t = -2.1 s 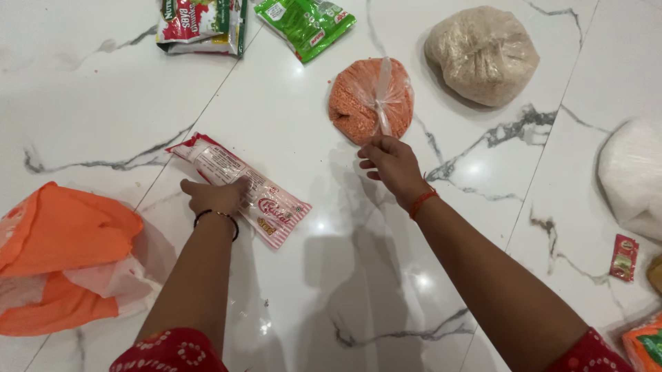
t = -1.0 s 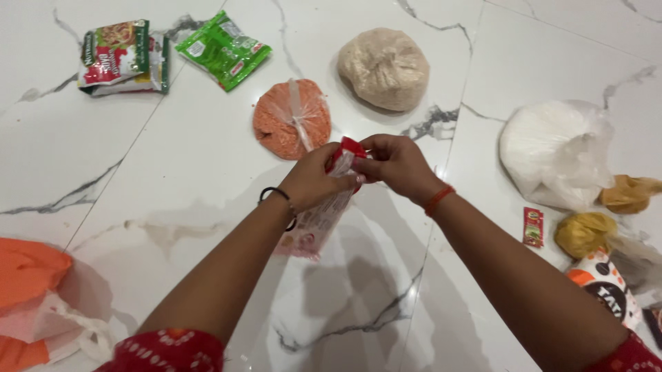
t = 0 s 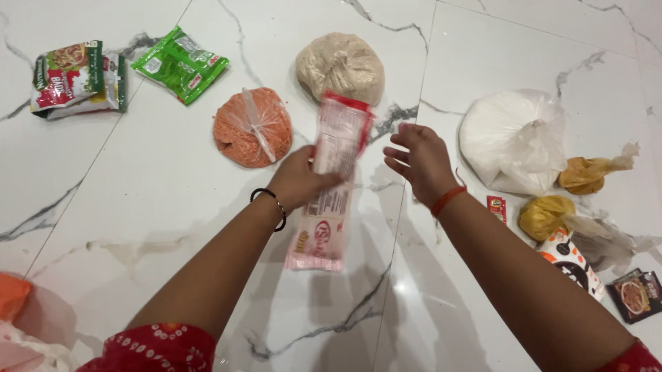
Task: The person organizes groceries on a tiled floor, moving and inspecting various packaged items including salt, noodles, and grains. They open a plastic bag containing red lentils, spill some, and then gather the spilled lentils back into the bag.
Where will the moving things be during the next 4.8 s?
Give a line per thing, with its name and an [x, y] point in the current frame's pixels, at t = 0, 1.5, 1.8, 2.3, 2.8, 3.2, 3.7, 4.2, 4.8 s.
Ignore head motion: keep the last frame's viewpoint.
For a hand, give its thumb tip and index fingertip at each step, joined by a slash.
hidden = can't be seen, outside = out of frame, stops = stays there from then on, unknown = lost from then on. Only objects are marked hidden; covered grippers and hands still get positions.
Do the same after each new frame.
red and white vermicelli packet: [331, 183] [420, 160] [509, 172] [588, 240] outside [647, 344] stops
left hand: [343, 178]/[327, 157] [410, 164]/[429, 118] [477, 166]/[442, 134] [585, 239]/[567, 226] [588, 255]/[578, 240] [559, 229]/[555, 216] [457, 167]/[448, 152] [281, 149]/[272, 138] [236, 137]/[230, 130]
right hand: [401, 133]/[397, 130] [433, 195]/[440, 167] [506, 200]/[503, 193] [591, 251]/[586, 236] outside/[660, 318] [649, 277]/[645, 279] [551, 189]/[537, 190] [397, 147]/[395, 147] [277, 175]/[272, 159]

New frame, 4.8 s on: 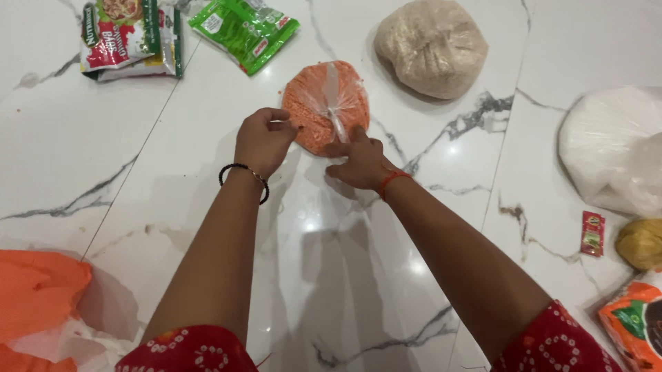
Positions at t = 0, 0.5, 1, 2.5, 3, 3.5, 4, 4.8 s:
plastic bag of red lentils: [326, 106] [341, 137] [369, 198] [428, 200] [423, 197] [416, 200] [422, 209] [422, 206]
left hand: [294, 128]/[287, 117] [308, 151]/[306, 137] [396, 195]/[418, 165] [430, 198]/[413, 182] [431, 181]/[426, 174] [423, 178]/[417, 175] [441, 176]/[426, 178] [421, 181]/[423, 183]
right hand: [333, 174]/[328, 153] [389, 174]/[393, 185] [442, 188]/[444, 195] [484, 168]/[467, 173] [494, 158]/[478, 156] [432, 190]/[427, 189] [442, 183]/[443, 180] [450, 190]/[445, 185]

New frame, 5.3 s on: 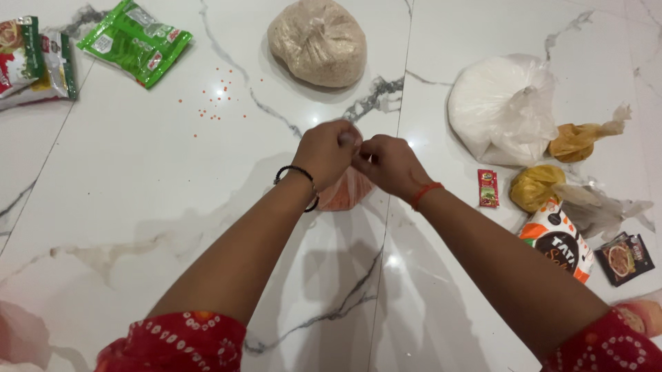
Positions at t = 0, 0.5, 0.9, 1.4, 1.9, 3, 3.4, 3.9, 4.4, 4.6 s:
plastic bag of red lentils: [345, 184] [350, 179] [356, 181] [346, 174] [352, 187] [350, 178] [345, 178] [343, 176] [328, 183] [330, 187]
left hand: [353, 141]/[355, 143] [355, 180]/[352, 161] [343, 181]/[348, 178] [350, 187]/[351, 184] [346, 182]/[341, 154] [327, 178]/[332, 179] [331, 172]/[321, 181] [321, 175]/[320, 177] [290, 158]/[305, 147] [223, 165]/[223, 147]
right hand: [351, 160]/[357, 159] [363, 140]/[364, 151] [366, 143]/[368, 150] [376, 147]/[372, 158] [372, 144]/[369, 154] [369, 148]/[366, 136] [359, 178]/[337, 161] [364, 188]/[370, 184] [335, 152]/[331, 147] [304, 130]/[298, 115]

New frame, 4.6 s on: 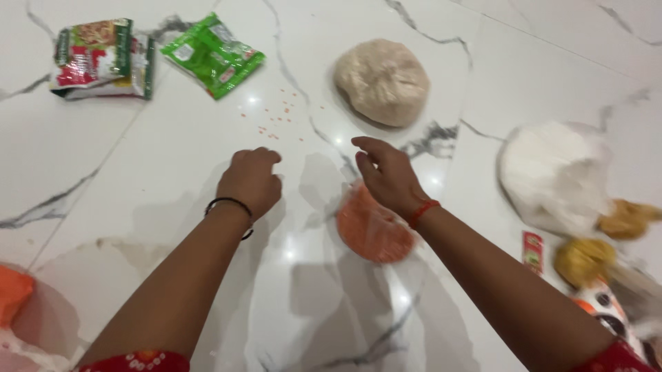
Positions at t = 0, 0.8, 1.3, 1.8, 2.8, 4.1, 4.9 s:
plastic bag of red lentils: [374, 224] [374, 224] [374, 224] [374, 224] [374, 224] [366, 211] [363, 213]
left hand: [276, 178]/[278, 161] [210, 166]/[214, 166] [231, 163]/[224, 157] [227, 160]/[227, 154] [235, 172]/[234, 164] [352, 225]/[350, 219] [327, 231]/[314, 229]
right hand: [360, 158]/[356, 142] [298, 115]/[296, 109] [250, 124]/[256, 106] [311, 131]/[303, 123] [288, 155]/[293, 153] [377, 213]/[369, 199] [348, 211]/[351, 203]

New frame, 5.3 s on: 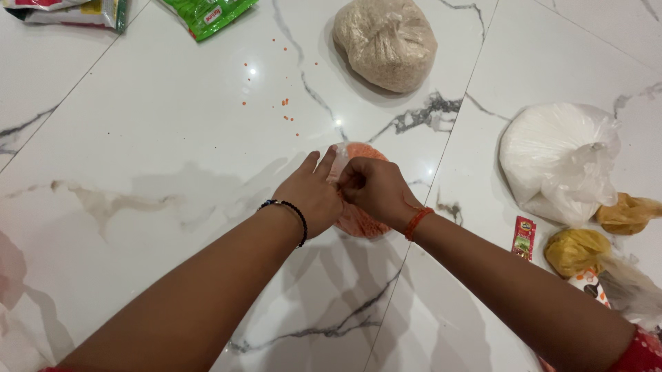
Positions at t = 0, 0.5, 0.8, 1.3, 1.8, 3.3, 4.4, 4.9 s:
plastic bag of red lentils: [361, 193] [366, 196] [382, 193] [472, 226] [593, 212] outside stops
bright green packet: [209, 10] [209, 10] [209, 10] [209, 10] [209, 10] [209, 10] [209, 10] outside
left hand: [317, 211]/[304, 212] [324, 208]/[328, 201] [338, 197]/[351, 194] [403, 181]/[428, 175] [462, 190]/[487, 185] [420, 112]/[428, 98] [154, 115]/[140, 87] [144, 116]/[135, 99]
right hand: [345, 193]/[345, 187] [374, 199]/[367, 184] [406, 193]/[424, 194] [485, 195]/[484, 221] [657, 194]/[627, 213] [549, 177]/[546, 168] [251, 86]/[229, 40] [258, 103]/[237, 64]

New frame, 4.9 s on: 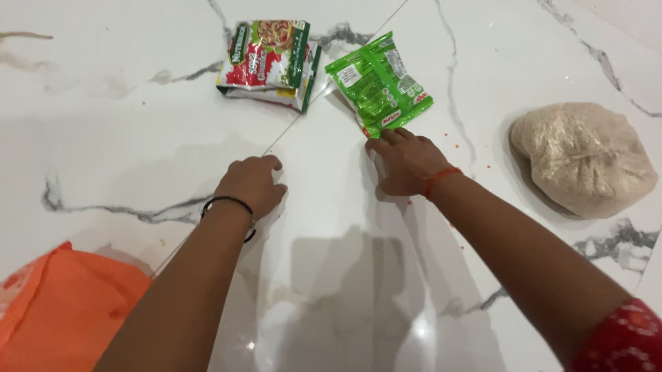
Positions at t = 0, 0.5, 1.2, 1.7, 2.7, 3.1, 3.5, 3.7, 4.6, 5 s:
bright green packet: [380, 86] [425, 190] [544, 278] [576, 303] [634, 312] [590, 263] [608, 310] [594, 318] [629, 310] [615, 311]
left hand: [283, 191]/[276, 171] [335, 229]/[332, 206] [447, 287]/[443, 259] [532, 270]/[499, 286] outside [609, 278]/[585, 260] [618, 294]/[602, 271] [613, 269]/[574, 264] [604, 294]/[586, 289] [600, 294]/[565, 287]
right hand: [388, 190]/[373, 147] [489, 268]/[454, 235] [566, 309]/[619, 287] [603, 321]/[615, 319] [611, 315]/[612, 323] outside/[613, 331] outside/[610, 323] [630, 366]/[604, 323] outside/[638, 310] [654, 352]/[633, 317]

